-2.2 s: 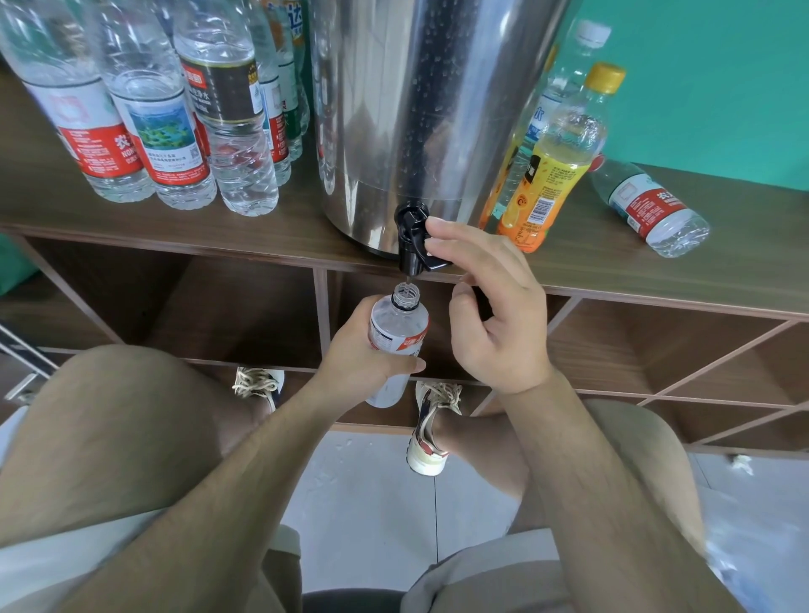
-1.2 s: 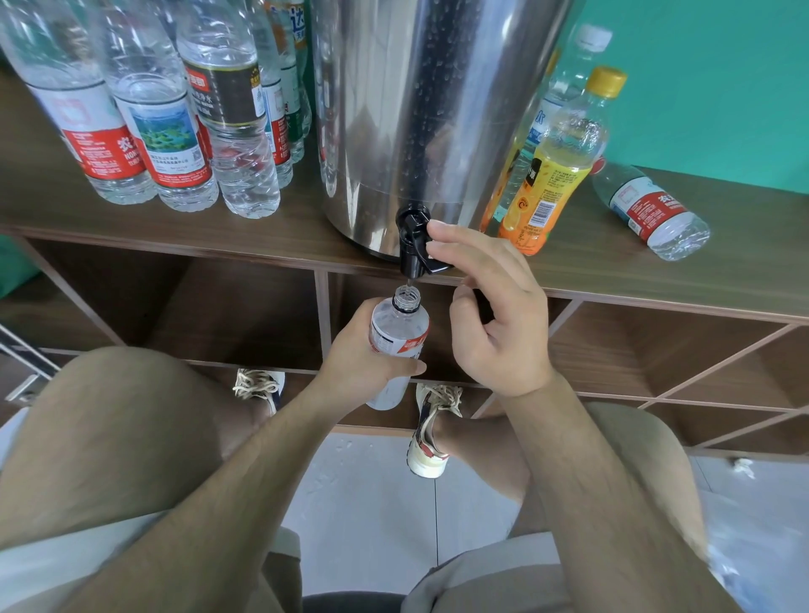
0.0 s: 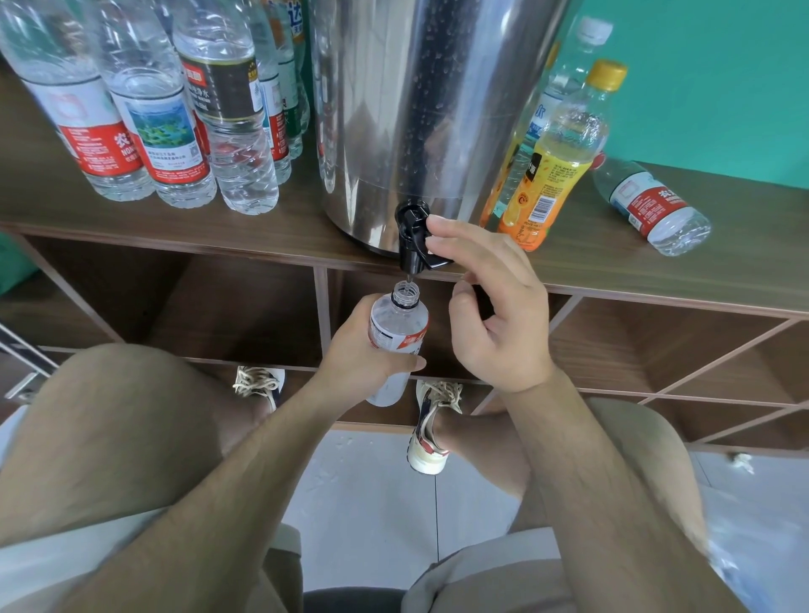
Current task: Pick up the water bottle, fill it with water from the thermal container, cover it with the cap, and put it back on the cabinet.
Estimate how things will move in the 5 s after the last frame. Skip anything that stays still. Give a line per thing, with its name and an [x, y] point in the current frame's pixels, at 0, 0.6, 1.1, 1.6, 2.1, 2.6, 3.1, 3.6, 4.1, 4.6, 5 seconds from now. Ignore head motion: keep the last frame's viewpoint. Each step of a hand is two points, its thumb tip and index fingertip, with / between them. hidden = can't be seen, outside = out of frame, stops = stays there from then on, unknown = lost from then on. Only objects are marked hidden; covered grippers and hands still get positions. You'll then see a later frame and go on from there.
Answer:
right hand: [474, 287]/[440, 240] [483, 277]/[442, 240] [483, 277]/[441, 242] [479, 280]/[441, 242] [481, 281]/[440, 241] [481, 281]/[440, 240] [454, 261]/[439, 240] stops

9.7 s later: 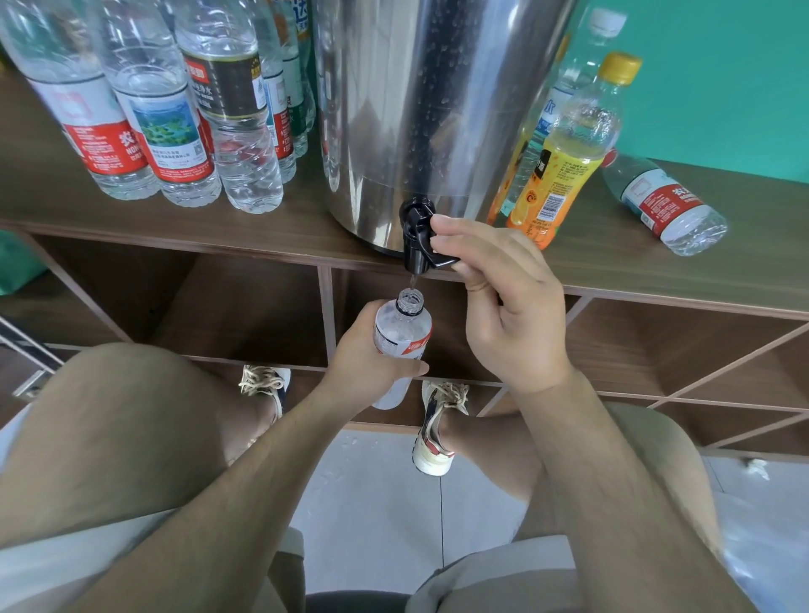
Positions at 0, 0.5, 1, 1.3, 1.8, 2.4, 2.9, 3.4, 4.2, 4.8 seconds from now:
black dispenser tap lever: [435, 250] [435, 250] [435, 250] [436, 251] [436, 251] [436, 251] [435, 247] [435, 243] [435, 221] [425, 184]
right hand: [474, 250]/[445, 237] [483, 252]/[446, 238] [489, 255]/[447, 239] [492, 256]/[451, 236] [494, 258]/[450, 237] [494, 260]/[451, 239] [503, 270]/[450, 232] [503, 269]/[448, 230] [490, 228]/[445, 206] [453, 204]/[456, 172]

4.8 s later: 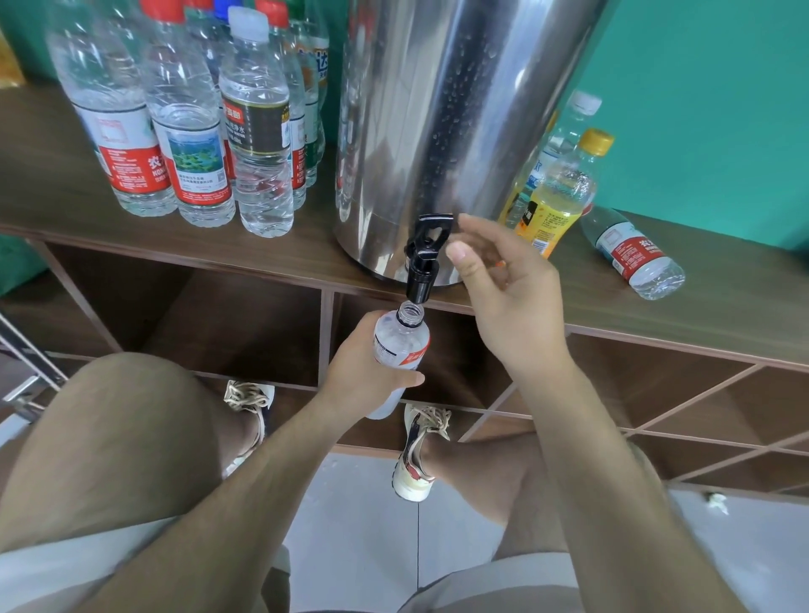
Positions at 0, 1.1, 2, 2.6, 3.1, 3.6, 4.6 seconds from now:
clear bottle with white and red label and black neck ring: [397, 359] [409, 382] [431, 397] [417, 409] [447, 418] [616, 331] [643, 247]
black bottle cap: hidden [457, 333] [475, 345] [451, 340] [492, 343] [688, 223] [674, 173]
left hand: [422, 375]/[399, 320] [429, 396]/[419, 355] [442, 422]/[447, 366] [440, 429]/[441, 354] [470, 440]/[473, 354] [648, 351]/[639, 276] [691, 245]/[645, 193]
right hand: [454, 245]/[458, 218] [449, 345]/[458, 314] [452, 352]/[466, 331] [438, 353]/[459, 340] [457, 322]/[516, 347] [669, 198]/[740, 249] [595, 294]/[635, 265]

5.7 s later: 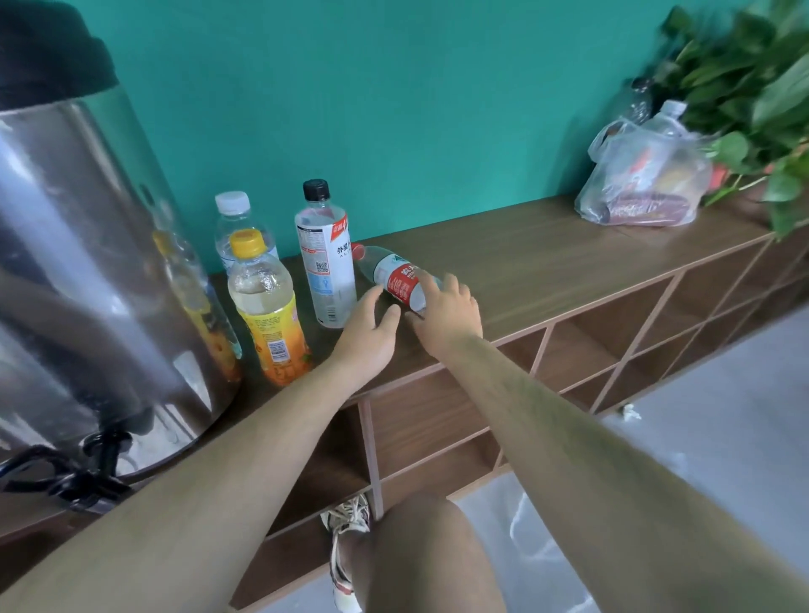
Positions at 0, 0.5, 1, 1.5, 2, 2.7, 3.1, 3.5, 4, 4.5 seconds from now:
clear water bottle with red and white label and red neck ring: [401, 279] [438, 325] [338, 432] outside outside [173, 600] [203, 580] [192, 566] [197, 553] [197, 547]
red bottle cap: [358, 253] [398, 274] [321, 284] hidden hidden [243, 373] [262, 401] [256, 400] hidden hidden
black dispenser tap lever: [32, 470] [32, 470] [32, 470] [32, 470] [32, 470] [32, 470] [32, 470] [32, 470] [32, 465] [38, 505]
left hand: [397, 303]/[382, 282] [437, 317]/[414, 300] [346, 485]/[317, 393] outside/[81, 575] outside/[112, 585] [196, 604]/[172, 565] [226, 583]/[193, 548] [217, 561]/[173, 531] [220, 549]/[173, 516] [217, 553]/[174, 514]
right hand: [411, 310]/[424, 270] [441, 385]/[458, 337] [336, 419]/[358, 357] outside/[142, 497] outside/[112, 543] [207, 406]/[211, 382] [245, 420]/[260, 412] [258, 407]/[254, 389] [31, 489]/[14, 457] [56, 473]/[58, 481]

